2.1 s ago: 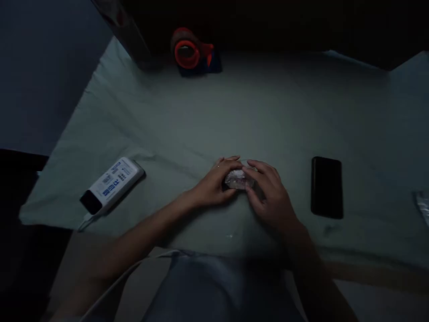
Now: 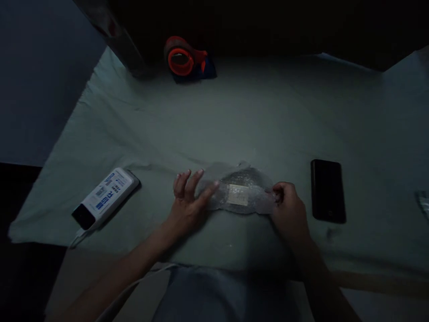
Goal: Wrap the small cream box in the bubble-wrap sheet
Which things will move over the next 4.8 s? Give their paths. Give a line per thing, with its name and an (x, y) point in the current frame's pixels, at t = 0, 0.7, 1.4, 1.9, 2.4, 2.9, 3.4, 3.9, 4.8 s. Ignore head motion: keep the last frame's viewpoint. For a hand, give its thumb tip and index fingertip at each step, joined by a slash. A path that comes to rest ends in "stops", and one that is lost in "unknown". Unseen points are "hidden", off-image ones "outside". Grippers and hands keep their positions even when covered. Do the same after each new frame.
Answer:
small cream box: (238, 195) (238, 195) (238, 195) (238, 192) (287, 197) (288, 197) (288, 197) (315, 185) (238, 190)
bubble-wrap sheet: (237, 190) (236, 180) (235, 190) (236, 191) (229, 188) (229, 187) (231, 186) (228, 184) (237, 187)
black smartphone: (328, 191) (328, 191) (328, 191) (328, 191) (328, 191) (343, 204) (393, 241) stops
left hand: (205, 198)/(216, 184) (237, 180)/(239, 170) (221, 229)/(218, 230) (233, 241)/(247, 232) (224, 235)/(238, 228) (229, 235)/(245, 226) (234, 237)/(251, 229) (244, 235)/(260, 224) (223, 232)/(236, 219)
right hand: (269, 196)/(272, 191) (251, 180)/(251, 165) (261, 212)/(254, 186) (243, 203)/(241, 181) (291, 209)/(301, 189) (326, 214)/(367, 203) (308, 217)/(328, 190) (293, 198)/(311, 172) (251, 236)/(250, 214)

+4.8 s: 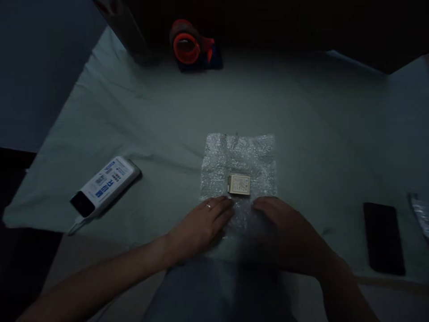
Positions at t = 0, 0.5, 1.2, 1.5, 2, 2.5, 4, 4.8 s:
bubble-wrap sheet: (239, 182) (239, 167) (240, 165) (238, 166) (239, 166) (238, 164) (251, 167) (242, 167)
left hand: (223, 224)/(236, 212) (231, 178)/(227, 183) (217, 170)/(212, 171) (209, 169)/(201, 175) (214, 178)/(207, 181) (216, 178)/(205, 164) (240, 193)/(238, 185) (242, 200)/(243, 190)
right hand: (251, 228)/(251, 208) (260, 183)/(261, 191) (241, 195)/(233, 185) (238, 196)/(227, 182) (237, 201)/(228, 183) (236, 204)/(231, 184) (276, 196)/(287, 182) (249, 201)/(240, 191)

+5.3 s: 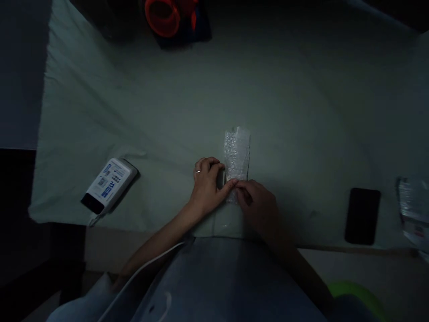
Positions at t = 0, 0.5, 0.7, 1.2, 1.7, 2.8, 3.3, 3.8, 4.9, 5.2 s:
small cream box: (235, 190) (235, 190) (234, 190) (235, 189) (237, 181) (239, 170) (238, 167) (238, 157) (237, 161) (236, 164)
bubble-wrap sheet: (237, 165) (236, 165) (236, 165) (236, 165) (237, 159) (238, 155) (238, 158) (235, 155) (236, 160) (236, 163)
left hand: (234, 179)/(224, 168) (235, 196)/(239, 191) (237, 203)/(239, 191) (230, 198)/(237, 189) (234, 189)/(239, 181) (238, 161)/(237, 161) (237, 179)/(240, 158) (228, 140)/(229, 142) (222, 146)/(227, 135) (229, 170)/(226, 157)
right hand: (239, 189)/(236, 188) (248, 184)/(248, 183) (248, 170)/(249, 160) (245, 161)/(246, 155) (245, 179)/(241, 165) (238, 180)/(238, 156) (237, 174)/(235, 158) (243, 169)/(239, 150) (243, 172)/(247, 150) (244, 172)/(244, 158)

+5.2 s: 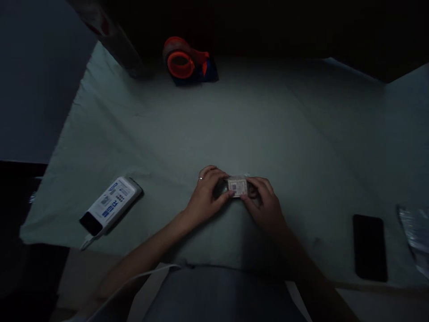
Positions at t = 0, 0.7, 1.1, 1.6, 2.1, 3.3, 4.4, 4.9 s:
small cream box: (237, 187) (237, 207) (236, 206) (241, 209) (239, 203) (286, 218) stops
bubble-wrap sheet: (237, 186) (238, 205) (235, 205) (242, 206) (242, 193) (242, 203) (224, 198) (228, 196)
left hand: (231, 193)/(228, 180) (231, 214)/(233, 186) (236, 217)/(238, 191) (236, 218)/(239, 188) (224, 197)/(224, 197) (214, 211)/(222, 200) (220, 227)/(227, 202) (229, 249)/(236, 211)
right hand: (246, 195)/(245, 181) (260, 215)/(258, 209) (249, 211)/(239, 208) (253, 189)/(250, 190) (258, 199)/(255, 186) (258, 216)/(246, 200) (261, 238)/(252, 224) (251, 234)/(249, 218)

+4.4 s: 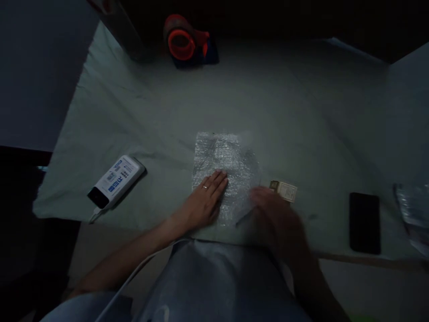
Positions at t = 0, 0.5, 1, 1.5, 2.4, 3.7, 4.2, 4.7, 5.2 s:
small cream box: (285, 191) (285, 191) (293, 185) (237, 193) (234, 192) (235, 189) stops
bubble-wrap sheet: (225, 177) (229, 176) (234, 181) (233, 177) (233, 177) (235, 165) (233, 166) (233, 167) (236, 166)
left hand: (222, 204)/(229, 181) (230, 223)/(237, 189) (231, 218)/(242, 192) (233, 221)/(227, 173) (217, 228)/(225, 214) (218, 185)/(213, 189) (210, 189)/(204, 177) (212, 190)/(209, 191) (221, 186)/(216, 185)
right hand: (260, 207)/(252, 195) (252, 211)/(250, 196) (282, 193)/(292, 178) (237, 199)/(236, 185) (246, 218)/(244, 213) (230, 203)/(225, 199) (230, 202)/(225, 196) stops

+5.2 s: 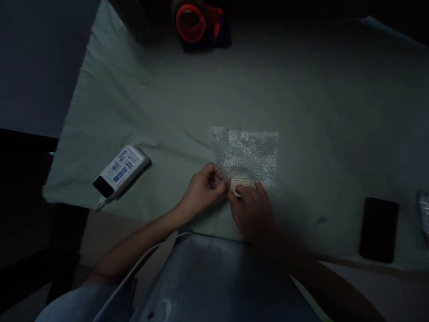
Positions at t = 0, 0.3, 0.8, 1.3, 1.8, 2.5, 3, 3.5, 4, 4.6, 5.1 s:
bubble-wrap sheet: (243, 162) (252, 165) (252, 165) (254, 165) (252, 162) (243, 163) stops
left hand: (226, 182)/(221, 181) (236, 184)/(237, 181) (240, 204)/(244, 201) (246, 201)/(244, 199) (246, 200)/(245, 198) (239, 194)/(239, 181) (237, 195)/(245, 177) (239, 197)/(246, 178) (234, 183)/(245, 170) (234, 173)/(244, 165) (237, 160)/(243, 151)
right hand: (234, 201)/(227, 193) (243, 208)/(237, 200) (261, 208)/(256, 197) (268, 194)/(270, 191) (251, 191)/(256, 199) (248, 194)/(241, 189) (243, 198)/(237, 192) (245, 203)/(240, 196) (245, 199)/(238, 195) (245, 195)/(239, 192) (248, 184)/(240, 178)

